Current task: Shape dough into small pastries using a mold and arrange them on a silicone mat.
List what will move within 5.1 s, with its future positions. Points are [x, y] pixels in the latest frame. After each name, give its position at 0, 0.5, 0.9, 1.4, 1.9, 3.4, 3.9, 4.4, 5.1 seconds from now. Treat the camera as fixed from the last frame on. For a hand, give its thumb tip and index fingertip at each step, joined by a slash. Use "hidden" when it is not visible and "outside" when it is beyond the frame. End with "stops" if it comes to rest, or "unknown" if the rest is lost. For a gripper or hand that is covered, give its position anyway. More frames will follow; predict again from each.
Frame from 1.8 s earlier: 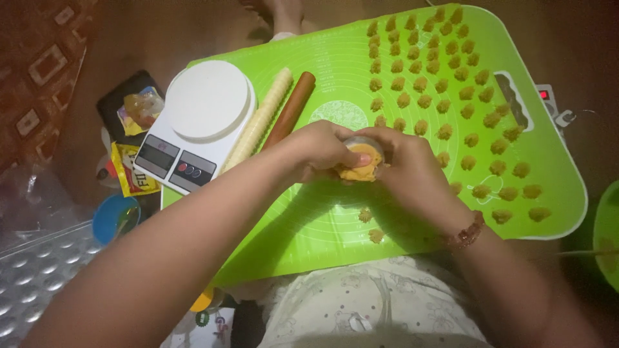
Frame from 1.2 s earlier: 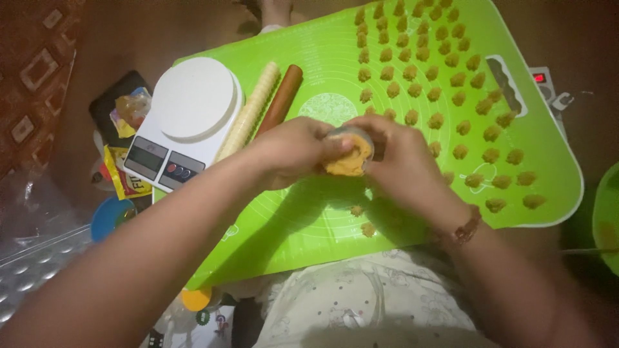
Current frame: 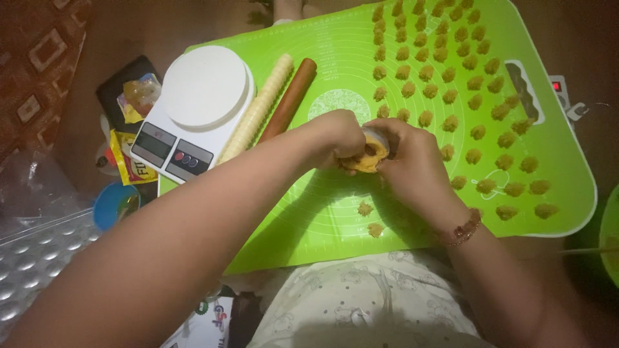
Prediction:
small metal pastry mold: [370, 148] [369, 148] [370, 149] [369, 151] [370, 148] [355, 163] [371, 157] [370, 149] [360, 127]
lump of yellow dough: [368, 156] [367, 156] [369, 156] [369, 157] [371, 153] [366, 157] [371, 156] [369, 146] [364, 121]
left hand: [369, 158]/[361, 151] [363, 151]/[358, 150] [364, 151]/[360, 150] [366, 147]/[363, 147] [366, 148]/[366, 138] [360, 166]/[355, 121] [396, 181]/[385, 140] [363, 160]/[362, 159] [365, 121]/[347, 122]
right hand: [388, 167]/[366, 127] [382, 165]/[365, 126] [376, 165]/[365, 129] [371, 165]/[364, 129] [367, 159]/[367, 126] [352, 167]/[345, 127] [353, 176]/[353, 131] [354, 165]/[362, 120] [360, 146]/[363, 100]

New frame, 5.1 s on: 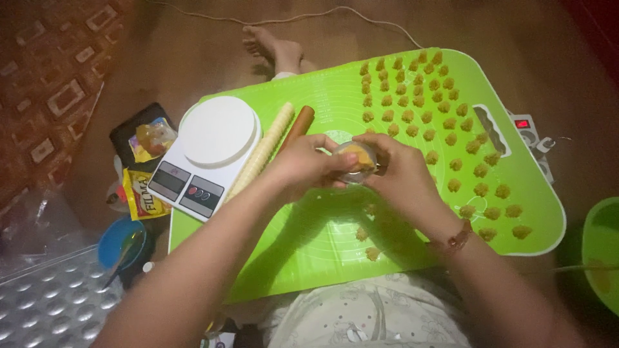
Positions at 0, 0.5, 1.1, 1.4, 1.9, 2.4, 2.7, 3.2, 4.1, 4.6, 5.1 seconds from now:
small metal pastry mold: [354, 161] [359, 166] [355, 168] [353, 171] [354, 172] [354, 174] [354, 173] [357, 167] [320, 212] [332, 225] [331, 239]
lump of yellow dough: [357, 157] [362, 162] [360, 163] [359, 168] [360, 170] [360, 172] [362, 171] [364, 163] [320, 203] [334, 218] [334, 215]
left hand: [358, 156]/[343, 157] [353, 167]/[353, 158] [349, 173]/[350, 168] [348, 175]/[349, 170] [348, 177]/[349, 172] [348, 177]/[348, 170] [350, 177]/[348, 168] [350, 165]/[349, 154] [326, 210]/[336, 191] [311, 204]/[343, 199] [325, 217]/[341, 201]
right hand: [355, 177]/[356, 139] [352, 177]/[357, 143] [354, 182]/[351, 144] [353, 183]/[350, 150] [350, 183]/[349, 153] [353, 185]/[349, 157] [357, 186]/[349, 154] [352, 179]/[350, 148] [333, 239]/[324, 178] [339, 238]/[333, 187] [341, 235]/[326, 215]

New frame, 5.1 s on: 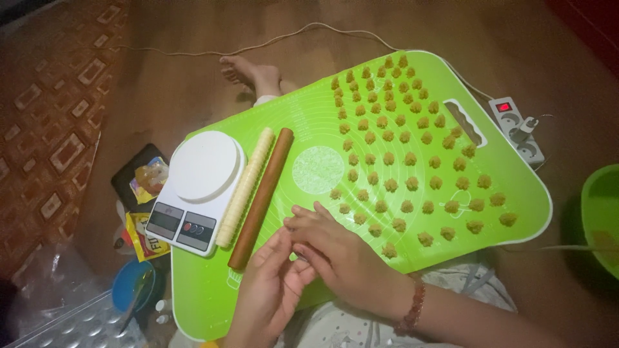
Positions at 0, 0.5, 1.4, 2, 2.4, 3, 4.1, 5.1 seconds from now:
small metal pastry mold: [300, 251] [298, 233] [310, 172] [321, 160] [330, 162] [340, 163] [330, 165] [326, 162]
lump of yellow dough: [296, 230] [298, 227] [310, 167] [321, 155] [327, 156] [340, 159] [328, 162] [322, 160]
left hand: [289, 232]/[307, 214] [282, 224]/[294, 204] [317, 168]/[315, 152] [343, 175]/[331, 162] [343, 172]/[330, 170] [348, 171]/[342, 175] [341, 175]/[318, 181] [334, 174]/[322, 178]
right hand: [299, 247]/[283, 231] [304, 255]/[288, 198] [314, 192]/[303, 151] [322, 165]/[315, 145] [338, 158]/[337, 146] [362, 144]/[365, 145] [348, 158]/[344, 155] [343, 155]/[334, 154]

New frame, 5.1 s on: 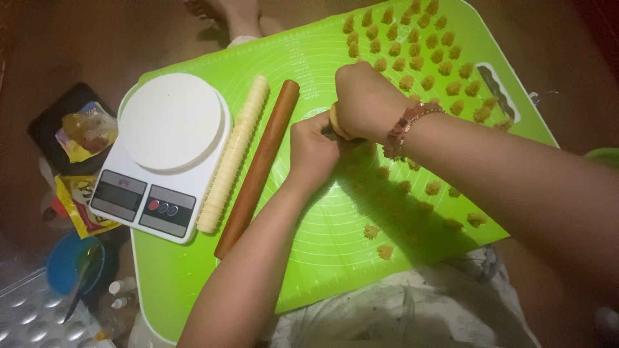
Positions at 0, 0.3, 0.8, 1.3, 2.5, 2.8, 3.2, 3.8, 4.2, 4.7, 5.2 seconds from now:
small metal pastry mold: [343, 124] [343, 113] [322, 88] [345, 82] [352, 84] [352, 82] [356, 84] [357, 86] [352, 88] [350, 94] [341, 95]
lump of yellow dough: [339, 121] [338, 110] [316, 83] [349, 90] [355, 91] [352, 86] [351, 90] [354, 93] [350, 91] [349, 98] [343, 101]
left hand: [354, 139]/[342, 144] [367, 131]/[348, 137] [339, 108]/[333, 98] [356, 103]/[346, 96] [365, 102]/[364, 95] [358, 105]/[356, 92] [367, 110]/[364, 103] [361, 112]/[357, 107] [365, 98]/[361, 107] [354, 111]/[361, 98] [359, 105]/[343, 112]
right hand: [360, 116]/[354, 114] [361, 113]/[360, 114] [353, 84]/[330, 91] [346, 67]/[354, 74] [352, 79]/[354, 66] [377, 110]/[358, 68] [360, 80]/[357, 59] [364, 91]/[362, 75] [366, 94]/[355, 82] [372, 76]/[371, 82] [360, 83]/[359, 83]

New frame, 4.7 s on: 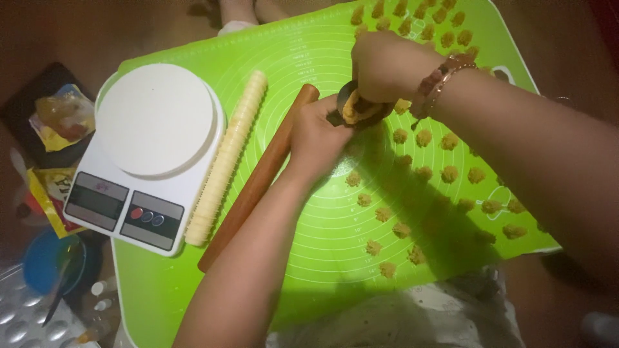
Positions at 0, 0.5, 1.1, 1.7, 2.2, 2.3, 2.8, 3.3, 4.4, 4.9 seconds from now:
small metal pastry mold: [355, 103] [346, 105] [345, 106] [347, 105] [346, 81] [349, 81] [352, 77] [351, 79] [365, 94] [354, 98]
lump of yellow dough: [354, 108] [348, 112] [344, 112] [345, 109] [340, 73] [344, 74] hidden hidden [359, 95] [347, 99]
left hand: [359, 124]/[368, 111] [366, 120]/[349, 127] [351, 123]/[344, 127] [345, 123]/[356, 121] [370, 94]/[368, 76] [368, 96]/[364, 78] [336, 120]/[344, 113] [357, 100]/[352, 100] [359, 116]/[366, 94] [368, 103]/[356, 123]
right hand: [379, 84]/[378, 90] [365, 90]/[365, 91] [358, 111]/[365, 99] [363, 99]/[367, 88] [374, 66]/[372, 73] [369, 70]/[345, 59] [331, 96]/[373, 81] [360, 85]/[356, 88] [363, 98]/[367, 89] [373, 83]/[359, 86]

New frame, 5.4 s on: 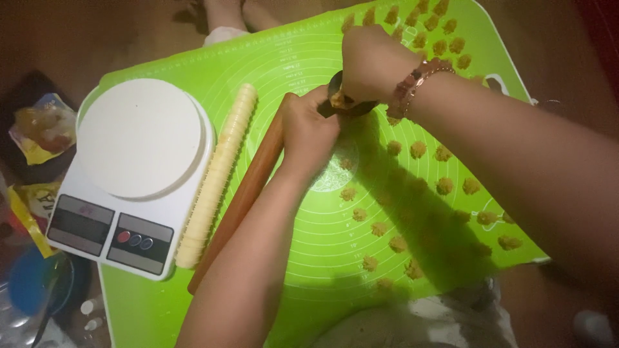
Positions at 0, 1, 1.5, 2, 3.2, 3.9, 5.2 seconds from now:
small metal pastry mold: [343, 95] [336, 95] [336, 93] [333, 83] [332, 62] [344, 72] [360, 77]
lump of yellow dough: [338, 100] [331, 100] [331, 99] [330, 91] [330, 58] hidden [368, 77]
left hand: [339, 113]/[355, 101] [344, 113]/[340, 117] [342, 110]/[342, 116] [347, 100]/[344, 102] [341, 84]/[339, 64] [350, 101]/[355, 74] [370, 97]/[361, 65]
right hand: [351, 87]/[361, 83] [343, 92]/[353, 87] [346, 93]/[351, 80] [354, 84]/[353, 72] [327, 64]/[328, 35] [345, 80]/[337, 74] [382, 101]/[368, 64]

